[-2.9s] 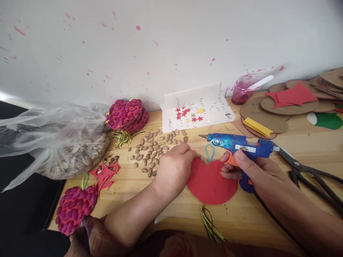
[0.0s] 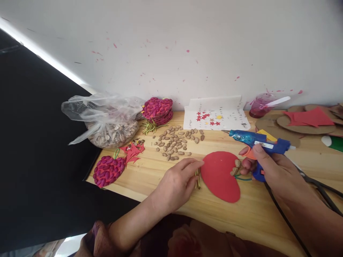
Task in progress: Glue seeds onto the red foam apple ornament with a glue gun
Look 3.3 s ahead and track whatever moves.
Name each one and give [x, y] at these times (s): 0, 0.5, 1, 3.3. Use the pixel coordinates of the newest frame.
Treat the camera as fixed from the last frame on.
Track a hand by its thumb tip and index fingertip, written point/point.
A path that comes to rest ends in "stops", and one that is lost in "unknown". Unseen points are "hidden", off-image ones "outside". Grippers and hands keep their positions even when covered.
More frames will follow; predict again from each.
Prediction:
blue hot glue gun: [260, 144] [262, 143] [265, 141] [252, 145]
red foam apple ornament: [220, 176] [215, 172] [215, 172] [211, 169]
left hand: [193, 176]/[204, 163] [178, 160]/[179, 162] [179, 151]/[176, 153] [191, 175]/[196, 170]
right hand: [252, 143]/[245, 157] [253, 143]/[244, 151] [258, 141]/[244, 148] [248, 144]/[242, 158]

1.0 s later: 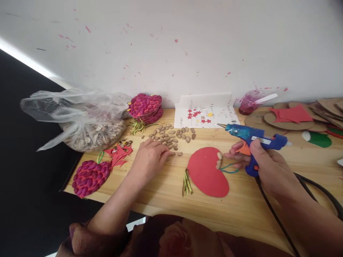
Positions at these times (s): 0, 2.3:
blue hot glue gun: [256, 139] [244, 145]
left hand: [170, 151]/[167, 154] [183, 177]/[188, 171]
right hand: [250, 140]/[236, 146] [241, 144]/[234, 158]

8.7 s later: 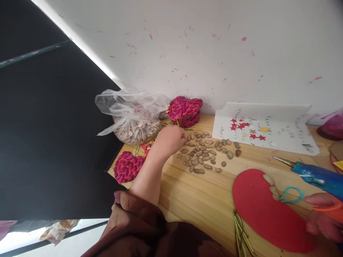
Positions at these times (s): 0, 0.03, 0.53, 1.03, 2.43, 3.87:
left hand: [182, 139]/[183, 142] [182, 140]/[184, 143] [183, 141]/[186, 142] [185, 143]/[186, 145] [257, 167]/[253, 168] [255, 168]/[255, 173]

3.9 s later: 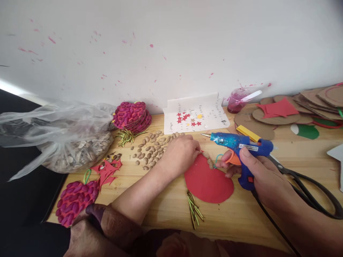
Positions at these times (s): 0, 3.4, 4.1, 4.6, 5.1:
blue hot glue gun: [245, 146] hidden [248, 164] [248, 164] [245, 155]
left hand: [196, 150]/[198, 153] [193, 144]/[190, 147] [193, 145]/[190, 148] [192, 144]/[189, 147] [193, 143]/[190, 144]

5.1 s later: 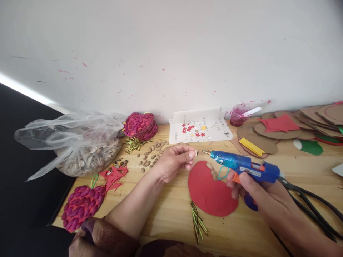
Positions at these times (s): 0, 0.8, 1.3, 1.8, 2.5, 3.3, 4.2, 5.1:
blue hot glue gun: [247, 167] [245, 160] stops
left hand: [198, 153]/[194, 154] [201, 161]/[205, 165] [201, 161]/[204, 166] [203, 162]/[208, 163] [200, 160]/[204, 163] [199, 162]/[203, 169] [198, 163]/[202, 166] [195, 172]/[207, 166]
right hand: [237, 168]/[233, 182] [240, 162]/[226, 169] [240, 160]/[226, 168] [238, 160]/[224, 167] [239, 160]/[224, 167] [239, 160]/[223, 167] [237, 159]/[224, 168] [238, 157]/[226, 167]

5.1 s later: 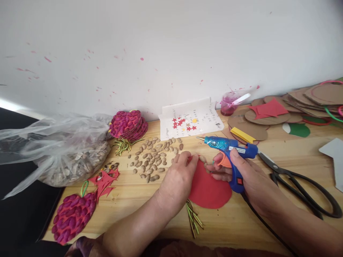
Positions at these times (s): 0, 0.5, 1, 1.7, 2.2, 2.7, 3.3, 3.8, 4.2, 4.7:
blue hot glue gun: [234, 148] [234, 147] [234, 145] [237, 144] [238, 142] [234, 146] [239, 144] [234, 146] [228, 147] [232, 145]
red foam apple ornament: [208, 186] [209, 187] [207, 187] [208, 191] [203, 195] [195, 197] [196, 199] [197, 196] stops
left hand: [187, 167]/[199, 160] [195, 170]/[197, 163] [194, 169]/[196, 162] [200, 209]/[208, 206] [180, 201]/[191, 197] [170, 192]/[182, 186] [190, 164]/[195, 165] [194, 160]/[199, 162] [193, 160]/[200, 164] [188, 172]/[198, 161]

